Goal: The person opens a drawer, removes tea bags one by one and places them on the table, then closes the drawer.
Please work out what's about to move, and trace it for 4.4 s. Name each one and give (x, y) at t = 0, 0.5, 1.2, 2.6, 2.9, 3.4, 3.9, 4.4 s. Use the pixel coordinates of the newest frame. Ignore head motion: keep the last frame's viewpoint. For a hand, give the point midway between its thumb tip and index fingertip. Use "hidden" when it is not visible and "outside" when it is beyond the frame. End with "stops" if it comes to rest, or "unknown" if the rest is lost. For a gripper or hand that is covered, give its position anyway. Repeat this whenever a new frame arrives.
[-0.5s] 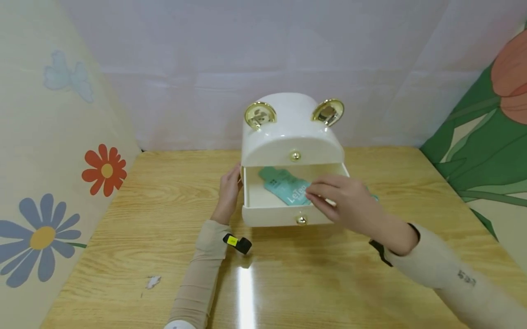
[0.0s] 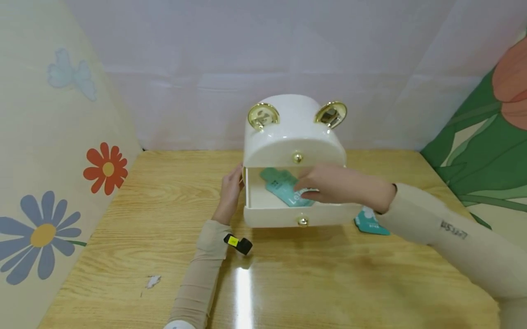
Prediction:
light turquoise tea pouch: (287, 188) (283, 186) (284, 186) (297, 183) (299, 181) (310, 174) (324, 171) (350, 172)
right hand: (312, 198) (301, 195) (309, 200) (318, 189) (321, 187) (327, 181) (343, 179) (367, 180)

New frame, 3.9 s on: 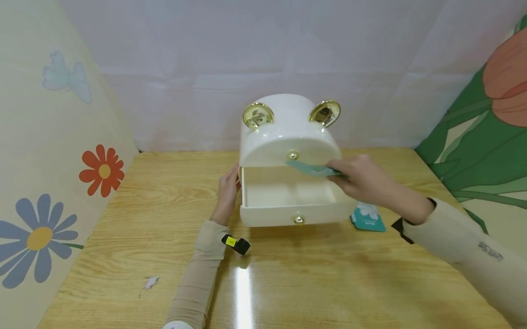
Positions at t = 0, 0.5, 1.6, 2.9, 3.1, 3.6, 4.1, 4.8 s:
light turquoise tea pouch: (315, 169) (340, 169) (385, 174) (392, 201) (388, 204) (386, 204) (387, 205) (386, 200)
right hand: (337, 177) (360, 177) (402, 188) (401, 196) (399, 199) (404, 208) (405, 212) (404, 204)

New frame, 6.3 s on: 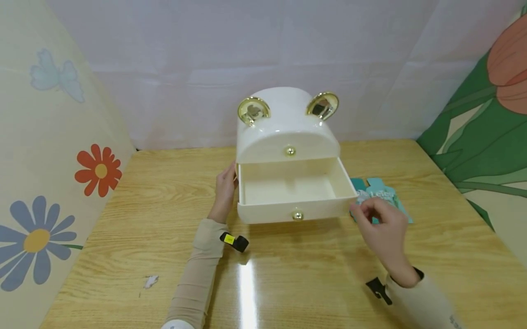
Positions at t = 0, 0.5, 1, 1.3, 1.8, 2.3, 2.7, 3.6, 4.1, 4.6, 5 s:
white rectangular drawer with gold knob: (297, 207) (297, 207) (297, 207) (297, 208) (297, 208) (297, 207) (297, 202) (292, 188) (290, 181) (288, 174) (287, 173)
right hand: (367, 211) (335, 219) (317, 219) (310, 217) (306, 218) (307, 217) (306, 211) (303, 196) (300, 188) (297, 180) (296, 176)

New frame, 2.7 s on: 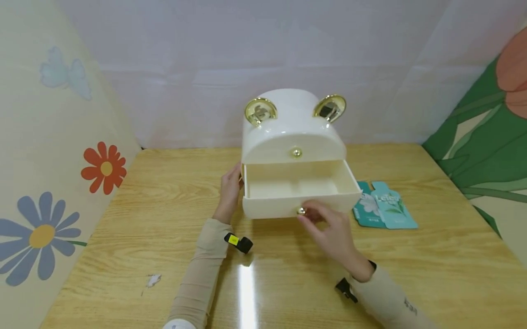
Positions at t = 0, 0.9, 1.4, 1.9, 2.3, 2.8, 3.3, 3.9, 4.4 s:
white rectangular drawer with gold knob: (301, 204) (297, 190) (295, 183) (293, 176) stops
right hand: (311, 213) (308, 198) (305, 190) (302, 181) stops

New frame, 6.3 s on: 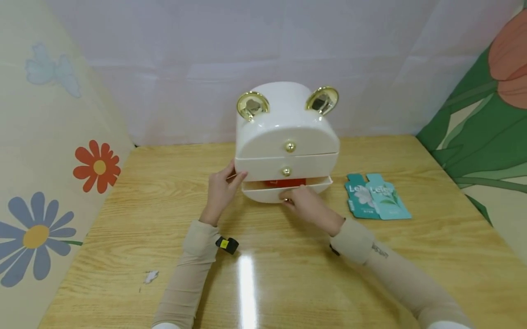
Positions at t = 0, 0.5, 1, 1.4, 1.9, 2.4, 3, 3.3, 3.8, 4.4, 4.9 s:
white curved drawer with gold knob: (286, 194) (287, 200) (288, 205) (290, 212) (291, 218) (291, 222) (292, 226) stops
red tea pouch: (285, 183) (285, 183) (285, 183) (285, 183) (285, 183) (285, 183) (285, 183) (285, 183) (285, 183) (281, 201) (280, 203)
right hand: (292, 204) (295, 211) (297, 217) (298, 222) (300, 228) (299, 233) (298, 236) (303, 222) (302, 209) (293, 198) (297, 199)

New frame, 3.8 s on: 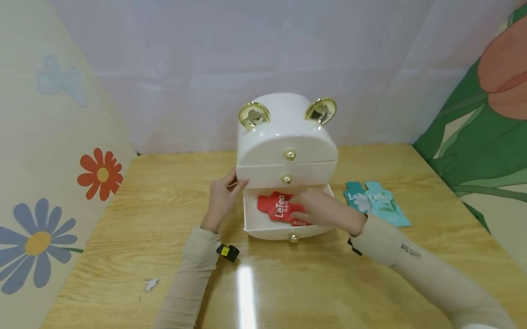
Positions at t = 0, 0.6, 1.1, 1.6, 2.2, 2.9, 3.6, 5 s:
red tea pouch: (285, 207) (284, 207) (283, 208) (284, 210) (284, 205) (308, 193) (362, 179) (402, 200)
right hand: (302, 215) (293, 204) (297, 205) (300, 210) (305, 209) (327, 197) (380, 183) (419, 196)

